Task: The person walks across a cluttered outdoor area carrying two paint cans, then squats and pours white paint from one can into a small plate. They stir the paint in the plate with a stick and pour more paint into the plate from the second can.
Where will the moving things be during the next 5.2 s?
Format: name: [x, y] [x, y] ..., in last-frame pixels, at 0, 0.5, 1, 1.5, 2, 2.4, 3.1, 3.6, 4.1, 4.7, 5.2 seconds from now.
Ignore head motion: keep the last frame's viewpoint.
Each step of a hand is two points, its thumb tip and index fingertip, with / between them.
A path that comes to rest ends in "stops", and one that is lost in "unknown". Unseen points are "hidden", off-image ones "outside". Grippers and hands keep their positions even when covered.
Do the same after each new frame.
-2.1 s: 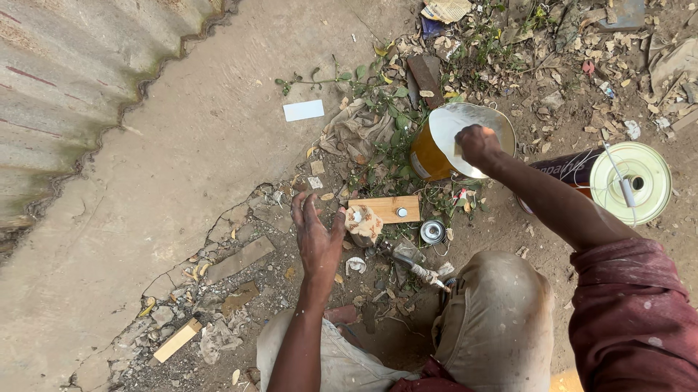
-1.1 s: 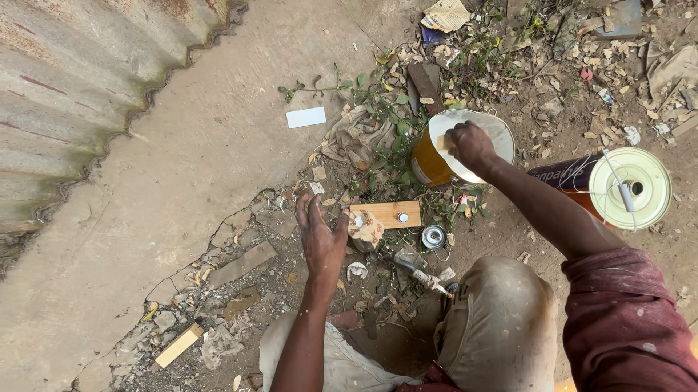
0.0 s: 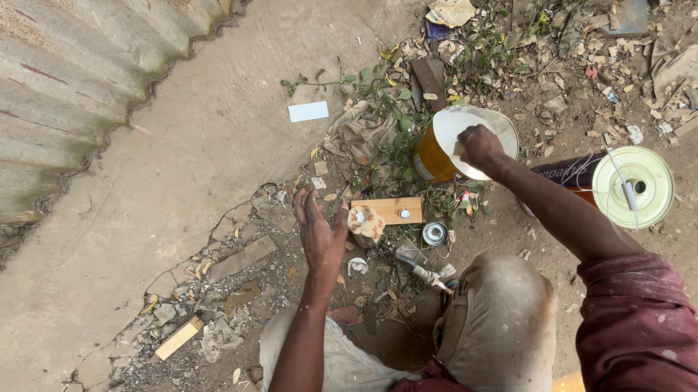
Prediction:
wooden stirring stick coated in white paint: [459, 149] [460, 148] [462, 146] [465, 139] [452, 143] [461, 146] [526, 137] [523, 131] [504, 148] [516, 165] [531, 173]
left hand: [348, 206]/[312, 190] [348, 205]/[312, 190] [346, 205]/[309, 189] [347, 205]/[310, 189] [345, 205]/[309, 187] [345, 204]/[307, 184] [344, 213]/[304, 192] [340, 215]/[301, 195] [339, 210]/[297, 193] [335, 212]/[293, 195] [334, 214]/[292, 195]
right hand: [467, 140]/[461, 145] [466, 144]/[464, 145] [467, 143]/[466, 147] [465, 133]/[469, 136] [455, 145]/[457, 137] [466, 150]/[475, 147] [564, 151]/[586, 122] [540, 151]/[563, 131] [506, 153]/[524, 137] [541, 170]/[547, 168] [519, 203]/[539, 190]

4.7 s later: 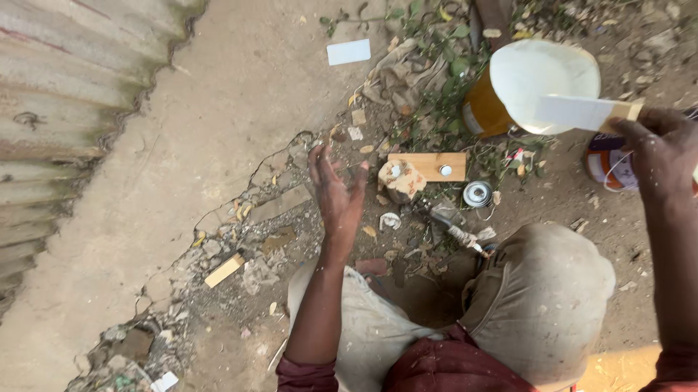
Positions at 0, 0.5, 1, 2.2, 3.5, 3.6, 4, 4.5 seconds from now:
wooden stirring stick coated in white paint: [587, 113] [608, 124] [598, 192] hidden hidden hidden outside outside
small cup covered with patterned straining cloth: [401, 180] [401, 180] [401, 180] [401, 179] [452, 171] [453, 171] [448, 167] [453, 161]
spray gun with red hose: [452, 226] [452, 226] [452, 226] [452, 230] [470, 204] stops
left hand: [367, 163]/[324, 143] [365, 165]/[324, 143] [365, 169]/[322, 148] [412, 181]/[370, 154] [480, 199]/[416, 135] [478, 199]/[421, 135] [469, 195]/[434, 140] [475, 191]/[429, 128]
right hand: [617, 127]/[625, 124] [580, 166]/[609, 151] [595, 227]/[597, 222] [439, 210]/[442, 203] [460, 199]/[467, 190] [460, 198]/[469, 189] [454, 209]/[459, 174] [453, 197]/[444, 179]

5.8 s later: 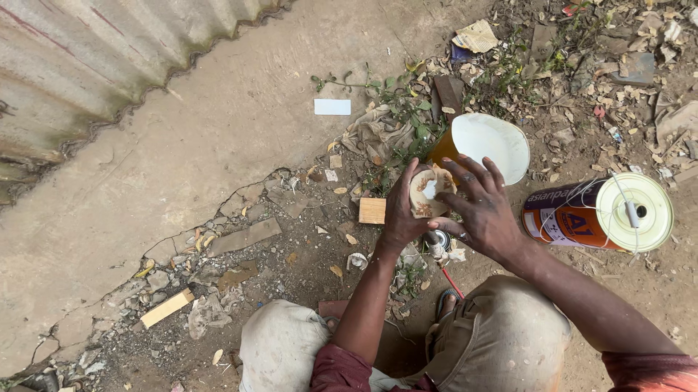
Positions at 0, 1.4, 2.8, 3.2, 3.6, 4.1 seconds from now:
open yellow paint can: [483, 149] [478, 152] [503, 141] [538, 137] [535, 157] [536, 161]
small cup covered with patterned straining cloth: [431, 193] [411, 183] [420, 184] [451, 203] [450, 208] [451, 212]
left hand: [451, 214]/[413, 158] [429, 198]/[394, 152] [436, 200]/[406, 156] [464, 224]/[439, 173] [464, 232]/[442, 178] [466, 234]/[441, 178]
right hand: [426, 229]/[436, 195] [446, 157]/[472, 117] [558, 137]/[558, 132] [604, 124]/[604, 106] [605, 135]/[600, 113] [613, 137]/[596, 112]

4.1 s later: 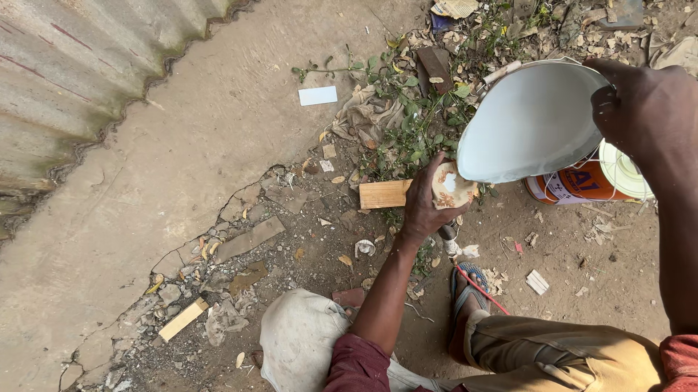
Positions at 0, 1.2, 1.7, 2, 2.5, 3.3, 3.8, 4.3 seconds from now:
open yellow paint can: [534, 121] [546, 119] [547, 120] [549, 120] [550, 119] [553, 121] [557, 121] [560, 121]
right hand: [612, 85]/[591, 61] [638, 101]/[623, 57] [636, 110]/[622, 61] [639, 110]/[628, 61] [639, 110]/[630, 65] [651, 111]/[641, 60] [653, 119]/[642, 62] [657, 117]/[645, 65]

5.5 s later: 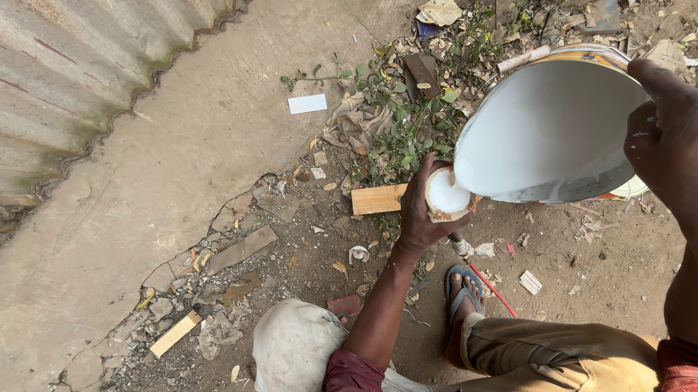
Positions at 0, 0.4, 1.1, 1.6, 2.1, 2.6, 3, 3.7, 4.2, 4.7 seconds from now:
right hand: [644, 128]/[634, 65] [645, 125]/[635, 67] [646, 124]/[633, 76] [636, 136]/[632, 81] [634, 138]/[633, 72] [637, 138]/[636, 74] [632, 138]/[635, 74] [635, 133]/[638, 76] [634, 137]/[638, 76] [635, 140]/[643, 73]

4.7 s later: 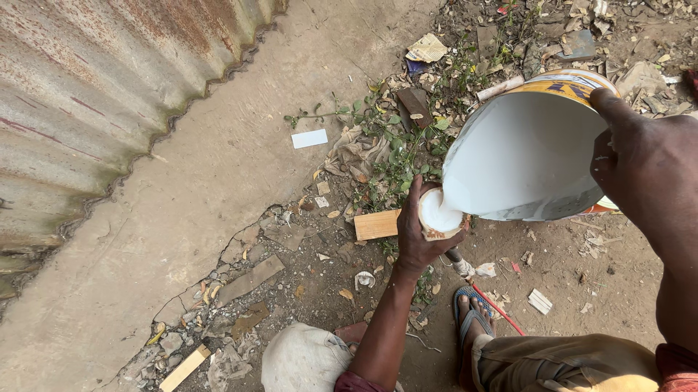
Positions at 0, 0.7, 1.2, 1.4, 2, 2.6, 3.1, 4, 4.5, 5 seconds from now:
open yellow paint can: [526, 147] [526, 146] [526, 146] [527, 147] [529, 148] [527, 148] [528, 148] [533, 138] [503, 124] [485, 100]
small cup covered with patterned straining cloth: [441, 213] [440, 212] [440, 212] [440, 213] [440, 213] [439, 213] [440, 212] [435, 203] [412, 196] [383, 197]
left hand: [468, 228]/[416, 175] [466, 227]/[416, 174] [466, 227]/[416, 174] [466, 226]/[416, 174] [466, 227]/[417, 174] [467, 226]/[416, 173] [467, 226]/[416, 173] [461, 217]/[407, 167] [436, 210]/[381, 165] [409, 209]/[348, 173]
right hand: [605, 154]/[602, 96] [604, 158]/[602, 99] [605, 158]/[602, 96] [608, 155]/[603, 94] [606, 161]/[602, 101] [607, 157]/[605, 96] [608, 159]/[607, 103] [623, 122]/[603, 100] [568, 107]/[567, 100] [522, 109]/[530, 105]

